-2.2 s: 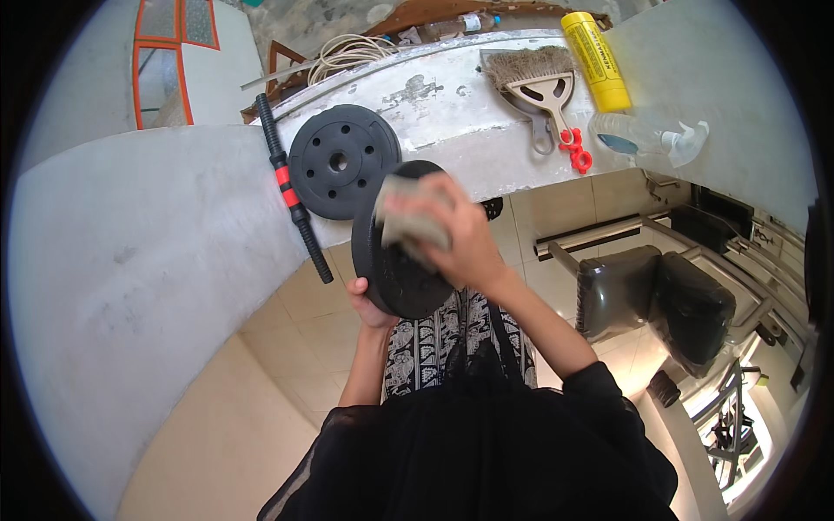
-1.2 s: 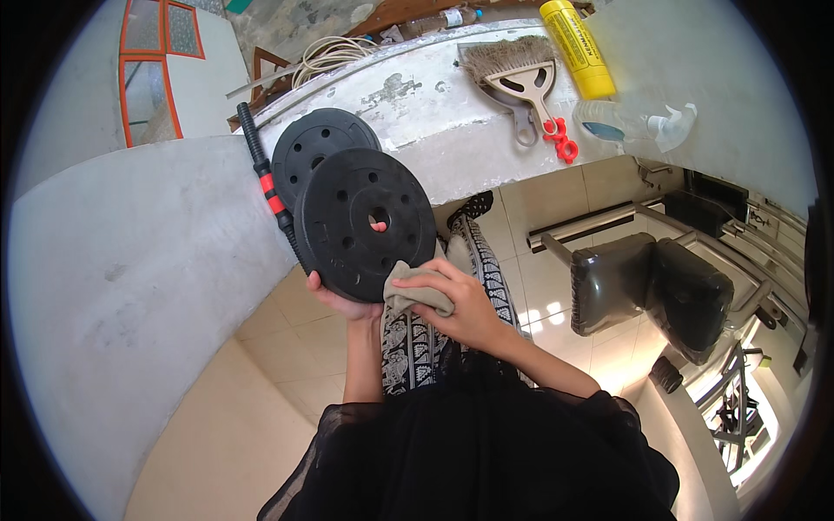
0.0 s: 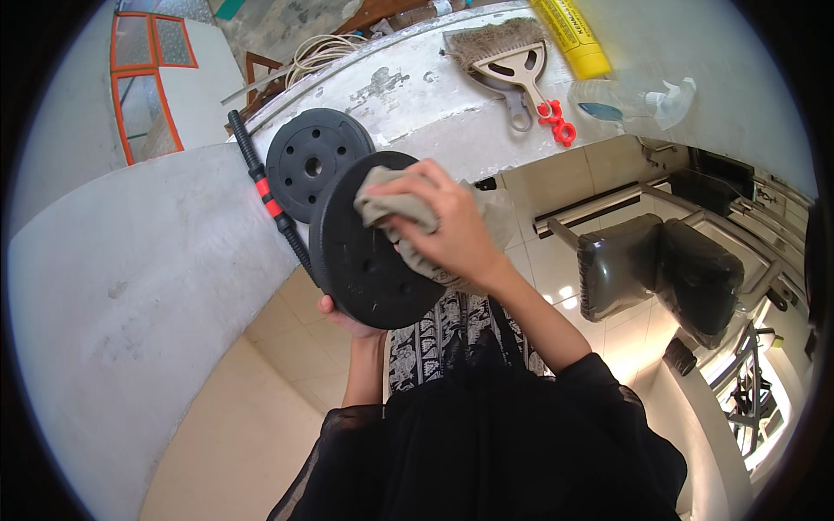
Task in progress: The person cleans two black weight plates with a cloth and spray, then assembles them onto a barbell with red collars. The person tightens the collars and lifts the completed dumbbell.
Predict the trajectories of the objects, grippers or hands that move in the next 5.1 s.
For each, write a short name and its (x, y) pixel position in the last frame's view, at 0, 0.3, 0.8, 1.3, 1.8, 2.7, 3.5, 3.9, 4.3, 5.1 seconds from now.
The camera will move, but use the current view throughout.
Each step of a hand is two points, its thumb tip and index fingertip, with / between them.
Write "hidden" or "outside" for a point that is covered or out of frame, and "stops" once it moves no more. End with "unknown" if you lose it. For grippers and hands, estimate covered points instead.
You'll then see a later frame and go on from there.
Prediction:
black weight plate: (378, 242) (386, 245) (383, 248) (401, 228) (393, 273) (363, 251) (411, 265) (486, 261) (639, 280) (634, 279)
grey-beige cloth: (407, 218) (410, 221) (464, 233) (382, 294) (443, 187) (447, 246) (447, 217) (496, 302) (564, 363) (586, 349)
left hand: (306, 296)/(348, 235) (306, 299)/(347, 242) (307, 305)/(345, 246) (342, 296)/(372, 244) (391, 313)/(388, 256) (319, 335)/(336, 246) (355, 337)/(389, 260) (411, 331)/(448, 251) (606, 327)/(604, 246) (588, 301)/(618, 300)
right hand: (395, 217)/(381, 193) (404, 238)/(393, 213) (455, 228)/(453, 213) (379, 313)/(362, 283) (402, 262)/(392, 236) (449, 211)/(427, 210) (440, 175)/(447, 155) (507, 282)/(506, 268) (576, 355)/(574, 327) (605, 350)/(595, 333)

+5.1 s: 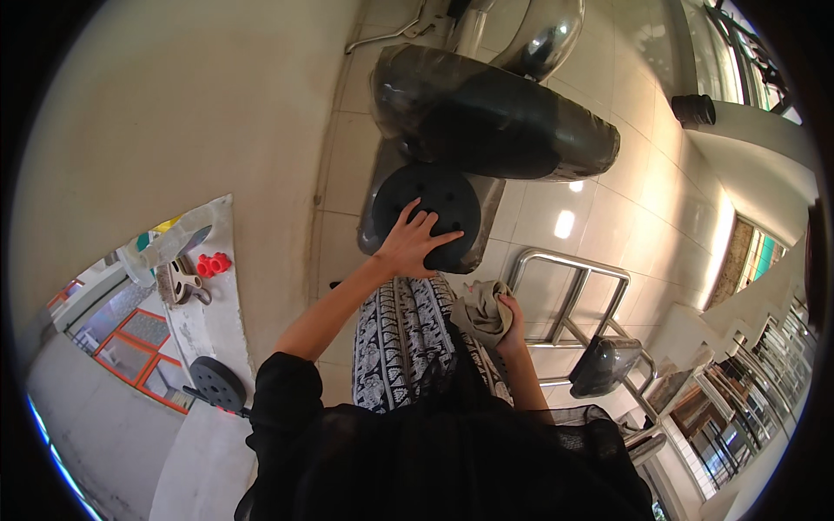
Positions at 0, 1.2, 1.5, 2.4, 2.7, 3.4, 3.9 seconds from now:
black weight plate: (426, 215) (353, 253) stops
black weight plate: (216, 383) (216, 383) (216, 383) (227, 369) (223, 361) stops
grey-beige cloth: (481, 311) (423, 236) (386, 274) stops
beige hand brush: (179, 281) (179, 281) (179, 281) (179, 281) (179, 281) (143, 270) (214, 365)
left hand: (431, 273)/(462, 233) (331, 346)/(320, 330) (268, 391)/(251, 391) (258, 382)/(235, 391) (260, 370)/(235, 374) (247, 373)/(233, 383) (267, 379)/(251, 387)
right hand: (501, 294)/(480, 284) (426, 198)/(455, 172) (296, 289)/(282, 266) (254, 367)/(234, 372) (241, 358)/(214, 351) (174, 269)/(170, 257) (193, 351)/(189, 343)

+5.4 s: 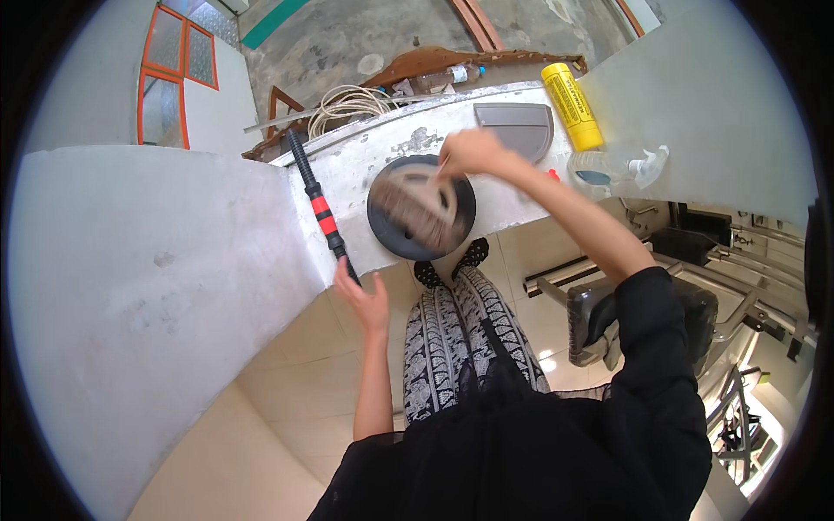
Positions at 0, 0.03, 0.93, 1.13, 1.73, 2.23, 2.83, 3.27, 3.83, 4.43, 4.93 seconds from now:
black weight plate: (421, 207) (421, 207) (439, 210) (442, 212) (438, 218) (439, 219) (436, 218) (433, 212) stops
beige hand brush: (421, 203) (426, 186) (549, 269) (536, 279) (474, 125) (452, 191) (426, 193) (527, 109) (522, 136) stops
clear spray bottle: (614, 172) (614, 172) (614, 172) (614, 172) (614, 172) (614, 172) (614, 172) (614, 172) (614, 172) (640, 220) (508, 282)
left hand: (377, 278)/(344, 260) (390, 275)/(360, 253) (420, 240)/(418, 209) (396, 216)/(418, 209) (350, 241)/(393, 223) (343, 249)/(395, 225) (346, 237)/(391, 220) (401, 225)/(390, 220) (404, 224)/(383, 226) (399, 245)/(381, 231) (407, 254)/(388, 236)
right hand: (442, 183)/(448, 169) (451, 160)/(458, 147) (581, 284)/(585, 289) (562, 297)/(576, 295) (473, 139)/(472, 133) (470, 189)/(466, 183) (433, 160)/(430, 154) (564, 130)/(560, 127) (570, 162)/(601, 178) (647, 200)/(648, 184) (494, 281)/(493, 273)

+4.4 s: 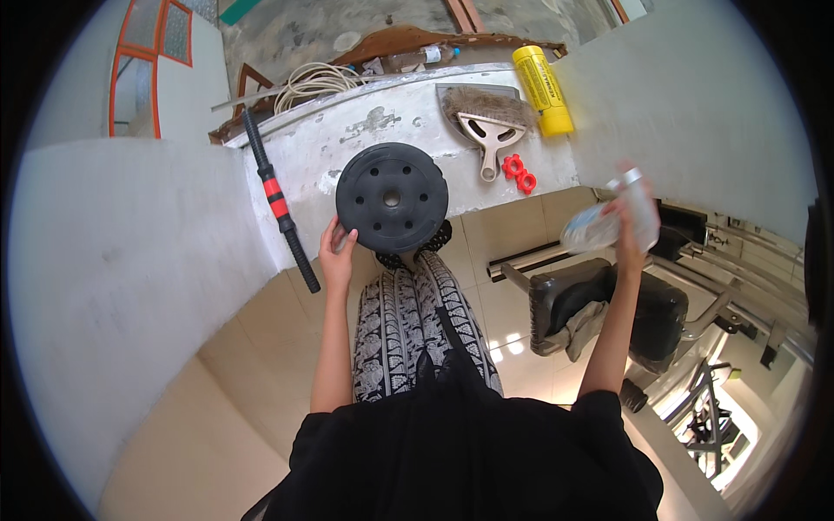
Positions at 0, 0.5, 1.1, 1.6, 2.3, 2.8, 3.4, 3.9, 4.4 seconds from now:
clear spray bottle: (609, 221) (465, 274) (430, 268) (440, 240) (482, 293) (429, 258) (555, 237) (581, 166) (585, 165)
left hand: (355, 230)/(338, 215) (361, 240)/(344, 221) (375, 246)/(353, 229) (377, 246)/(356, 229) (376, 247)/(355, 231) (373, 247)/(352, 231) (369, 250)/(344, 232) (386, 261)/(369, 237) (477, 299)/(484, 285)
right hand: (618, 200)/(621, 184) (448, 273)/(448, 264) (403, 259)/(407, 252) (415, 223)/(417, 221) (460, 271)/(462, 268) (404, 238)/(409, 234) (578, 204)/(584, 194) (591, 141)/(617, 151) (574, 289)/(608, 299)

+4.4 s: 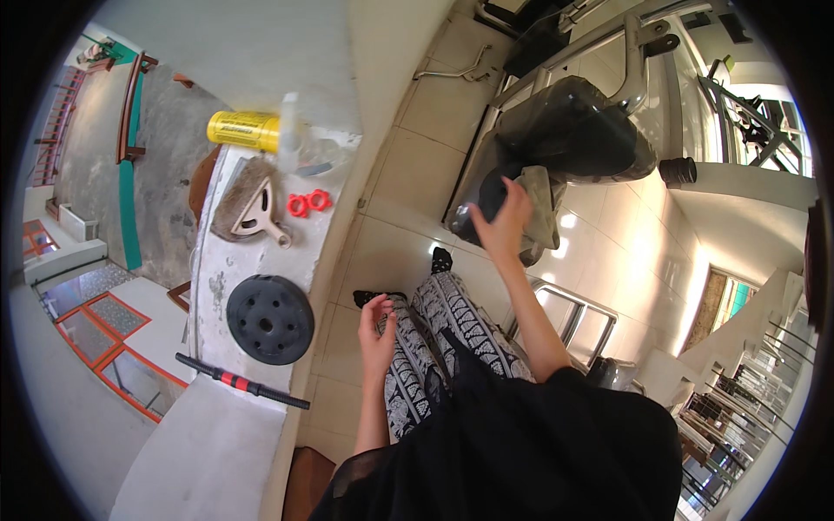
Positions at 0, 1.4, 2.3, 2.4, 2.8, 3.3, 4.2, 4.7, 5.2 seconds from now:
grey-beige cloth: (540, 211) (284, 340) (267, 318) (264, 315) (269, 300) (255, 316) (272, 313) (291, 325) (318, 340)
left hand: (392, 313)/(385, 297) (315, 339)/(264, 351) stops
right hand: (465, 206)/(505, 174) (290, 337)/(266, 335) (258, 316)/(240, 316) (252, 315)/(237, 311) (247, 292)/(234, 278) (257, 318)/(241, 309) (278, 317)/(260, 309) (309, 326)/(281, 319) (332, 334)/(299, 330)

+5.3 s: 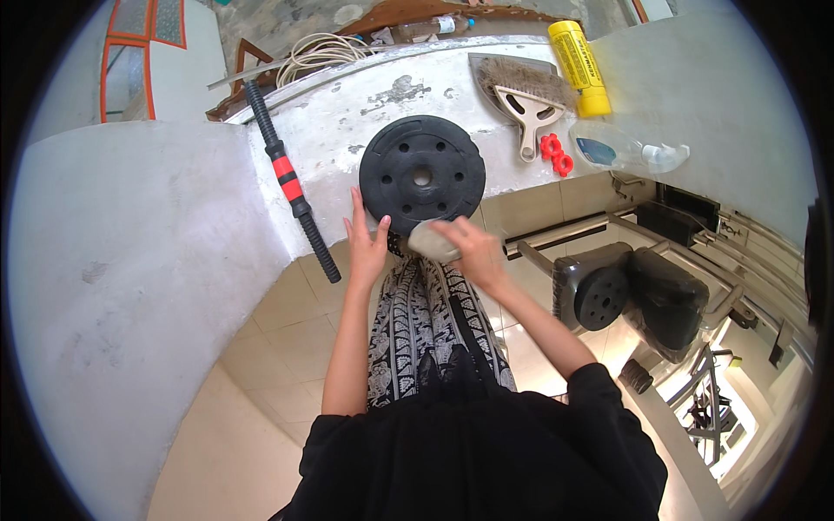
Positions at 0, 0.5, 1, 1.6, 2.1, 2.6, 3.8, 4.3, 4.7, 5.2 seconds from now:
black weight plate: (422, 176) (422, 176) (422, 176) (422, 176) (419, 180) (429, 204) (402, 257) (413, 254) (415, 284) (401, 209)
grey-beige cloth: (434, 241) (460, 178) (454, 132) (485, 201) (502, 173) (498, 197) (466, 215) (418, 309) (446, 202) (461, 274)
right hand: (454, 245)/(439, 216) (465, 190)/(462, 160) (436, 130)/(447, 109) (486, 181)/(495, 177) (505, 163)/(504, 154) (487, 181)/(494, 156) (461, 198)/(448, 195) (421, 323)/(405, 290) (442, 196)/(437, 188) (464, 268)/(461, 256)

